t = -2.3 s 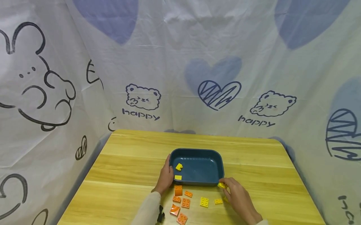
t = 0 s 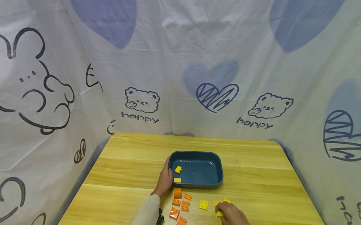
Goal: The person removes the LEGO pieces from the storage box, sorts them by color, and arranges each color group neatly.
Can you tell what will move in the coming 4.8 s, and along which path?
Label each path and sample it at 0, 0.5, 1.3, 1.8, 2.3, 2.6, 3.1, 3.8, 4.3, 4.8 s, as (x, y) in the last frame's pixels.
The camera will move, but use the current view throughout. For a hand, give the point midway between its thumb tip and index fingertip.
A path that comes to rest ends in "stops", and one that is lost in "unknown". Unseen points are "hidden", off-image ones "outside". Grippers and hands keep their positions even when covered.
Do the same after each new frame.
right hand: (215, 210) (215, 210) (216, 193) (217, 182) (216, 178) (212, 176) (201, 170) (187, 160) (181, 159) (177, 162)

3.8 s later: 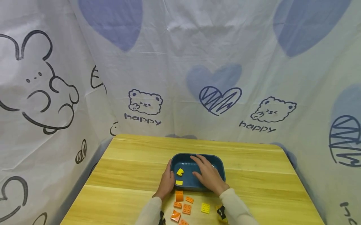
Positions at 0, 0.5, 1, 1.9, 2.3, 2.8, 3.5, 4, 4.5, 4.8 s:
small yellow LEGO piece: (180, 173) (180, 173) (180, 173) (179, 173) (179, 174) (180, 174) (180, 174) (182, 173) (185, 167) (186, 167)
right hand: (190, 162) (184, 161) (179, 164) (178, 171) (178, 172) (177, 171) (177, 171) (179, 168) (182, 164) (183, 163)

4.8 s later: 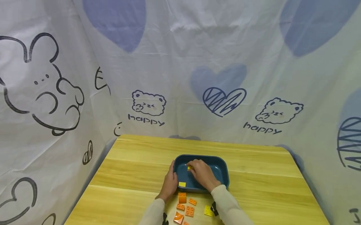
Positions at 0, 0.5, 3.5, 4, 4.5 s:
small yellow LEGO piece: (189, 168) (196, 171) hidden hidden outside
right hand: (186, 165) (193, 167) unknown

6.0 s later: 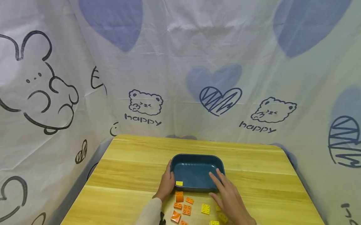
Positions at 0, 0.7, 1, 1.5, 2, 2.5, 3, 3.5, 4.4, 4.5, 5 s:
smooth yellow LEGO brick: (179, 183) (179, 183) (179, 183) (179, 183) (179, 183) (179, 183) (179, 183) (178, 180) (180, 176) (180, 176) (183, 172)
right hand: (206, 180) (199, 172) (197, 170) (193, 164) (184, 165) (178, 170) (175, 174) (176, 175) (176, 171) stops

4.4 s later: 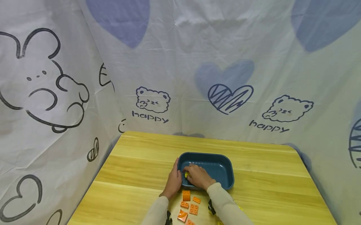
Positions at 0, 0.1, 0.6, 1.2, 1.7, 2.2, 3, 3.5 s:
smooth yellow LEGO brick: (187, 174) (187, 175) (190, 171) (191, 169) (192, 166) (194, 162) (205, 164) (212, 167)
right hand: (183, 170) (184, 170) (186, 169) (187, 166) (188, 162) (190, 158) (201, 160) (207, 163)

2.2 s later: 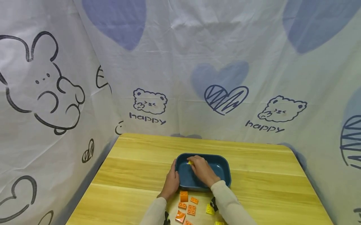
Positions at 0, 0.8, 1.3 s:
smooth yellow LEGO brick: (191, 162) (202, 164) (208, 167)
right hand: (187, 159) (198, 160) (204, 163)

